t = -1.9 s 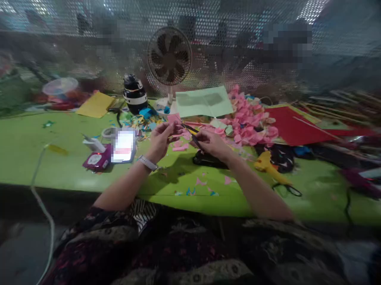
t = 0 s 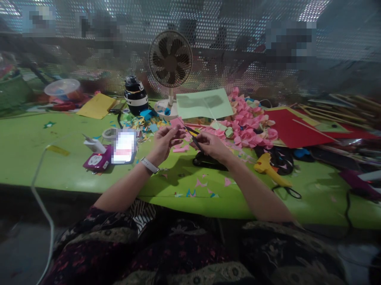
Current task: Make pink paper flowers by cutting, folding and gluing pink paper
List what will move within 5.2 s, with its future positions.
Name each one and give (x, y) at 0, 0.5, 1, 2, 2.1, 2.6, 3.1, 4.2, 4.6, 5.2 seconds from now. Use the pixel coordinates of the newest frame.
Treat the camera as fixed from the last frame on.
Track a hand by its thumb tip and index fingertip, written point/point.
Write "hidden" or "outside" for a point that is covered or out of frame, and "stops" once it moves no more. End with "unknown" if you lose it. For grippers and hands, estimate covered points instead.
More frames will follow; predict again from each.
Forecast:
pink paper piece: (177, 123) (176, 123) (178, 125) (179, 128) (180, 128) (181, 129) (180, 128) (177, 132) (179, 135) (183, 136)
dark-handled scissors: (195, 141) (195, 141) (196, 142) (199, 142) (198, 142) (199, 142) (199, 143) (213, 140) (213, 142) hidden
left hand: (180, 126)/(178, 130) (177, 123)/(176, 129) (178, 125)/(176, 130) (178, 126)/(177, 129) (179, 127)/(178, 130) (181, 127)/(178, 132) (180, 126)/(176, 130) (180, 130)/(183, 129) (189, 137)/(186, 139) (188, 136)/(185, 140)
right hand: (188, 144)/(195, 143) (187, 144)/(195, 145) (188, 144)/(197, 145) (189, 145)/(198, 145) (189, 144)/(197, 145) (189, 145)/(198, 145) (189, 144)/(199, 146) (215, 144)/(221, 145) (218, 146)/(222, 147) (189, 139)/(196, 144)

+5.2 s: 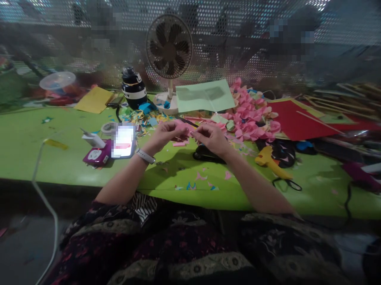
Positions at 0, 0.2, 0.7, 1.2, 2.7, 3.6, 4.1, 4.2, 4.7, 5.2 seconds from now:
pink paper piece: (183, 129) (184, 125) (176, 126) (181, 128) (184, 132) (188, 129) (189, 130) stops
left hand: (188, 129)/(185, 133) (182, 121)/(178, 125) (170, 116)/(168, 118) (181, 129)/(180, 130) (188, 128)/(188, 131) (188, 126)/(188, 130) (189, 128)/(186, 132) stops
right hand: (189, 133)/(196, 138) (186, 133)/(191, 136) (181, 139)/(176, 137) (191, 128)/(188, 129) (190, 134)/(189, 136) (190, 126)/(197, 132) stops

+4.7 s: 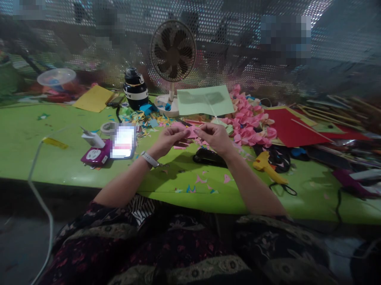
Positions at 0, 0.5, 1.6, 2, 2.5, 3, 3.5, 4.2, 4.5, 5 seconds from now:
pink paper piece: (192, 132) (192, 132) (190, 137) (191, 142) (196, 157) (196, 158) (192, 154) stops
left hand: (190, 131)/(187, 135) (191, 132)/(187, 135) (186, 136)/(183, 137) (190, 142)/(187, 144) (198, 156)/(193, 156) (195, 156)/(193, 156) stops
right hand: (193, 130)/(200, 137) (193, 129)/(198, 137) (193, 138)/(199, 140) (196, 133)/(200, 137) (192, 136)/(193, 137) (188, 134)/(190, 132) (189, 135)/(189, 137) (191, 135)/(190, 139) stops

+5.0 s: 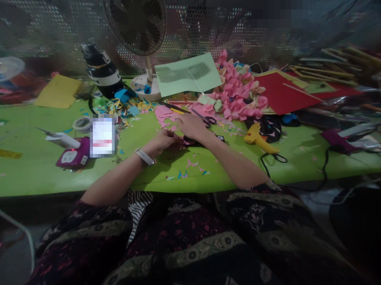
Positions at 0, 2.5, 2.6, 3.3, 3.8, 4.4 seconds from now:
pink paper piece: (180, 139) hidden hidden (185, 143) (173, 118) (170, 117)
left hand: (183, 139)/(182, 141) (188, 121)/(192, 117) (175, 121)/(179, 116) (185, 143)/(182, 137) (170, 117)/(167, 118) (169, 114)/(167, 113)

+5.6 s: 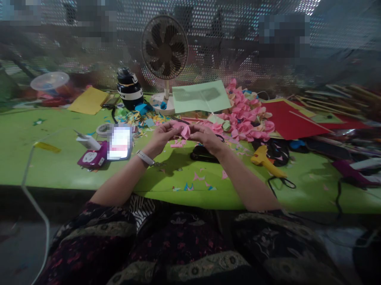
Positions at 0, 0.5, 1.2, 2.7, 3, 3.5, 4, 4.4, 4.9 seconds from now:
left hand: (183, 128)/(181, 128) (184, 129)/(182, 129) (184, 130)/(182, 129) (189, 139)/(188, 133) (189, 139)/(187, 131) (188, 140)/(186, 130) (182, 130)/(183, 124) (182, 131)/(184, 125) (180, 129)/(181, 126)
right hand: (187, 137)/(183, 132) (187, 136)/(184, 132) (187, 135)/(183, 132) (189, 139)/(183, 134) (189, 138)/(183, 133) (183, 134)/(189, 139) (185, 132)/(187, 137) stops

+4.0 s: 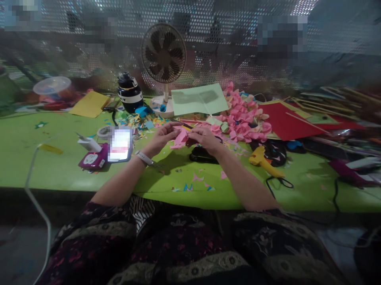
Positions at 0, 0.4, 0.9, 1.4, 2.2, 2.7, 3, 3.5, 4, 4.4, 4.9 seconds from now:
pink paper piece: (182, 137) (186, 128) (185, 130) (185, 131) (184, 131) (185, 132) (185, 132) (186, 135) (183, 132) stops
right hand: (184, 133)/(186, 139) (185, 131)/(188, 138) (184, 134)/(185, 138) (187, 131)/(188, 134) (187, 132)/(188, 135) (189, 134)/(189, 137) (186, 133)/(186, 136) (187, 134)/(187, 127) (188, 132)/(185, 129) (184, 134)/(178, 130) (185, 135)/(179, 128)

